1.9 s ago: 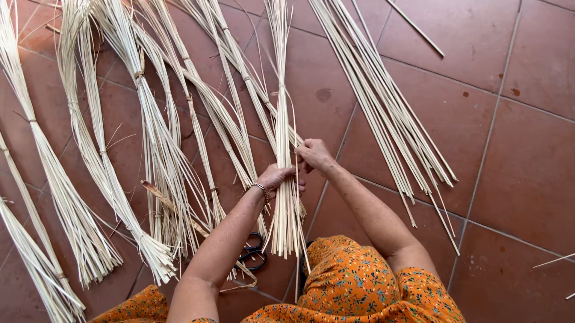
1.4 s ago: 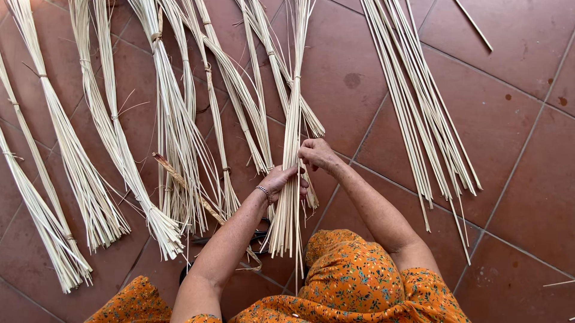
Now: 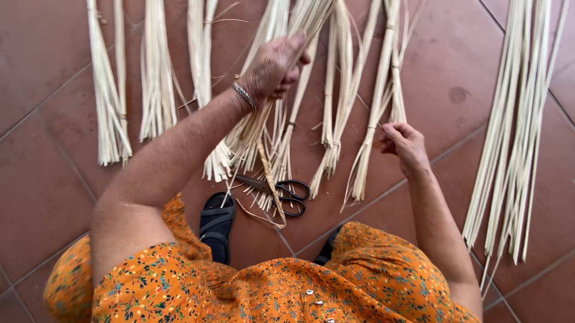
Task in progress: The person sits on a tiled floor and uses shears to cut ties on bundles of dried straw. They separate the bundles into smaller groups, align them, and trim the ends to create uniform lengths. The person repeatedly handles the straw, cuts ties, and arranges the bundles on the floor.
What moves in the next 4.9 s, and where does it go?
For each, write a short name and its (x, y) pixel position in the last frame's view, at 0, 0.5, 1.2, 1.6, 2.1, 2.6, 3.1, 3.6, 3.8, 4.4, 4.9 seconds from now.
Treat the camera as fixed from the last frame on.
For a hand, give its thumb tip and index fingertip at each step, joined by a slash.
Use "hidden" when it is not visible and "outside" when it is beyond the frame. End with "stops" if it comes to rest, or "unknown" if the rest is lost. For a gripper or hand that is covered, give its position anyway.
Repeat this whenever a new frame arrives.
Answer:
tied straight straw bundle: (301, 31) outside outside (120, 104) stops
bunch of thin tied straw bundles: (385, 76) (385, 76) (385, 76) (385, 76) (385, 76) (385, 76) (416, 90) (445, 105) (459, 94) (454, 65) (455, 76)
thin curved straw bundle: (343, 63) (343, 63) (343, 63) (343, 63) (343, 63) (343, 63) (343, 63) (320, 77) (342, 74) (342, 51) (355, 55)
left hand: (297, 38)/(298, 63) outside/(76, 4) (88, 89)/(69, 80) (117, 91)/(110, 85) (215, 129)/(218, 121) (337, 165)/(331, 140) (311, 143)/(316, 121) (280, 152)/(278, 146) (314, 171)/(304, 168) (309, 175)/(306, 173) (341, 137)/(345, 149)
right hand: (388, 126)/(385, 129) (394, 120)/(391, 125) (358, 168)/(363, 172) (361, 174)/(367, 175) (388, 169)/(392, 167) (354, 155)/(375, 156) (389, 146)/(392, 151) (417, 140)/(418, 148) (420, 127)/(426, 132) (417, 116)/(424, 111) (410, 124)/(416, 121)

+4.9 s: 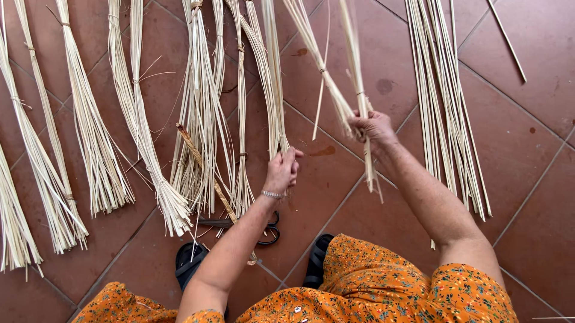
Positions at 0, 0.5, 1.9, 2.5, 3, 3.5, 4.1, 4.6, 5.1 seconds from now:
bunch of thin tied straw bundles: (356, 72) (309, 71) (468, 22) (354, 127) (358, 108) outside (395, 99) (344, 101) (346, 139)
left hand: (291, 149)/(299, 158) (315, 112)/(312, 124) (303, 159)/(305, 157) (341, 145)/(333, 138) (397, 158)/(369, 145) outside (378, 42)/(333, 23) (310, 142)/(311, 146) (314, 149)/(314, 148)
right hand: (349, 119)/(353, 114) (320, 130)/(318, 135) (452, 39)/(450, 53) (383, 230)/(380, 229) (419, 239)/(417, 236) (437, 221)/(437, 217) (374, 199)/(378, 194) (337, 166)/(340, 169) (342, 176)/(339, 170)

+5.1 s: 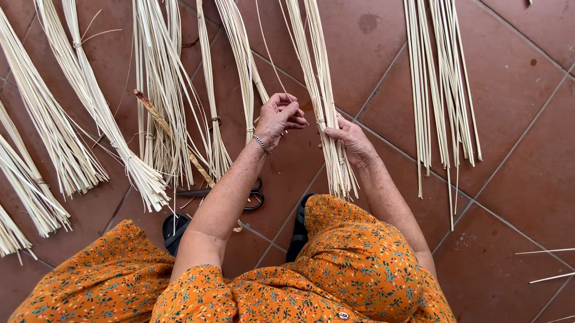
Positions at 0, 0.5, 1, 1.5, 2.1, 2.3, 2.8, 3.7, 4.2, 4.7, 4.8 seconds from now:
bunch of thin tied straw bundles: (321, 85) (316, 87) (314, 89) (314, 101) (310, 101) (308, 102) (305, 106) (301, 93) (320, 96) (338, 83) (344, 84)
left hand: (295, 102)/(295, 100) (309, 98)/(309, 99) (311, 112)/(304, 117) (298, 104)/(296, 105) (301, 127)/(291, 126) (305, 146)/(297, 149) (300, 150)/(294, 153) (304, 183)/(293, 185) (330, 86)/(336, 92) (357, 79)/(356, 78) (357, 87)/(356, 83)
right hand: (327, 129)/(324, 122) (318, 141)/(325, 127) (315, 141)/(322, 127) (317, 135)/(317, 121) (309, 138)/(313, 124) (308, 138)/(312, 125) (303, 139)/(308, 128) (301, 126)/(302, 119) (331, 120)/(322, 124) (408, 198)/(427, 164) (404, 186)/(423, 155)

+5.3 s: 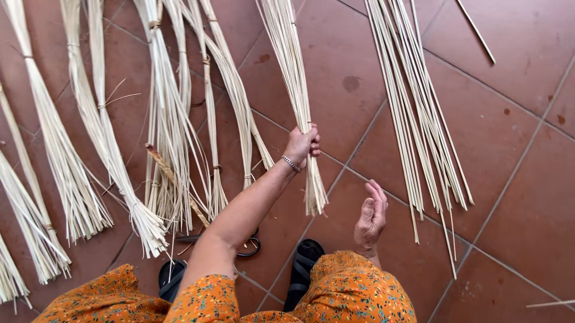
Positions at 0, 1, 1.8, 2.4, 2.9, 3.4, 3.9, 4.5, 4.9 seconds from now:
bunch of thin tied straw bundles: (298, 94) (124, 146) outside outside outside outside outside stops
thin curved straw bundle: (234, 90) (234, 90) (234, 90) (234, 90) (234, 90) (234, 90) (234, 90) (214, 87) (193, 87)
left hand: (316, 129)/(313, 127) (159, 241)/(140, 217) (50, 258)/(41, 253) (5, 226)/outside outside (32, 229)/outside (168, 194)/(169, 188) (231, 145)/(218, 129) (206, 120)/(207, 123)
right hand: (371, 199)/(368, 183) (235, 73)/(238, 76) outside (196, 157)/(201, 155) (233, 143)/(236, 143) (243, 140)/(247, 140) (268, 143)/(282, 128) (239, 155)/(240, 147) (230, 145)/(235, 137)

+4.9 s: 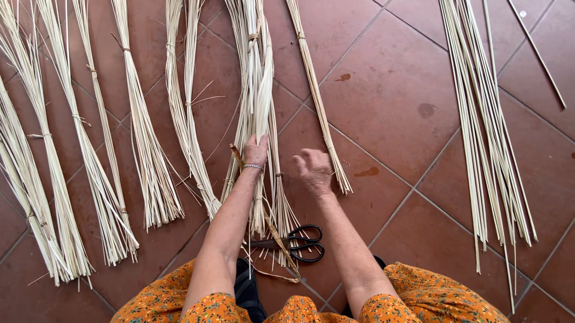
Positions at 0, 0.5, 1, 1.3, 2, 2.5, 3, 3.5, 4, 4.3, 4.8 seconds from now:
thin curved straw bundle: (264, 99) (264, 86) (305, 99) stops
thin tied straw bundle: (314, 90) (353, 67) (325, 65) (299, 89) (88, 110) (109, 134) (110, 151) (114, 142) stops
forked curved straw bundle: (183, 117) (183, 117) (183, 117) (183, 117) (183, 117) (183, 117) (183, 117) (183, 117) (196, 139) (267, 110) (398, 70)
left hand: (267, 130)/(266, 133) (275, 117)/(269, 116) (318, 97)/(314, 108) (296, 121)/(289, 125) (58, 34)/(75, 49) (133, 155)/(146, 164) (147, 170)/(147, 170) (226, 176)/(211, 191) (240, 180)/(227, 177) (261, 172)/(256, 154) (248, 179)/(251, 173)
right hand: (292, 157)/(298, 150) (352, 130)/(352, 131) (313, 138)/(307, 140) (277, 154)/(273, 156) (278, 146)/(274, 147) (278, 168)/(275, 169) (283, 168)/(281, 168) (295, 174)/(308, 159) (262, 176)/(262, 171) (255, 175)/(268, 156) (374, 79)/(385, 65)

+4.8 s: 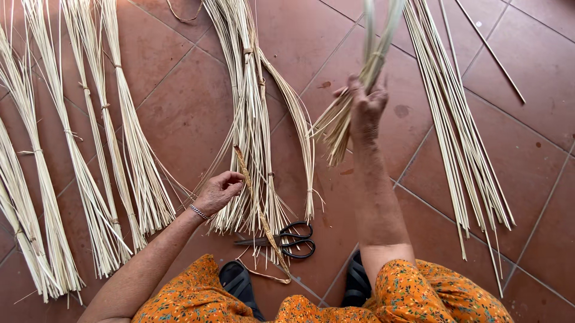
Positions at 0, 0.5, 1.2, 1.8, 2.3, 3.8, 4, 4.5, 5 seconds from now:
thin curved straw bundle: (296, 112) (296, 112) (296, 112) (296, 112) (296, 112) (296, 112) (296, 112) (296, 112) (290, 99)
forked curved straw bundle: (370, 72) (379, 119) (387, 123) stops
brown dried binding strip: (259, 211) (259, 211) (259, 211) (240, 187) hidden (280, 183) (226, 179) (219, 202) (252, 203)
thick loose straw bundle: (252, 117) (252, 117) (252, 117) (252, 117) (250, 154) (311, 128) (307, 125) (346, 137) (325, 117)
left hand: (240, 184)/(243, 179) (238, 182)/(237, 174) (257, 172)/(225, 153) (223, 153)/(217, 154) unknown
right hand: (352, 83)/(361, 71) (360, 146)/(367, 138) (320, 142)/(319, 139) (265, 164)/(268, 161) (247, 166)/(270, 137) (330, 114)/(340, 114) (290, 150)/(327, 126) (341, 144)/(342, 130) (323, 136)/(324, 121)

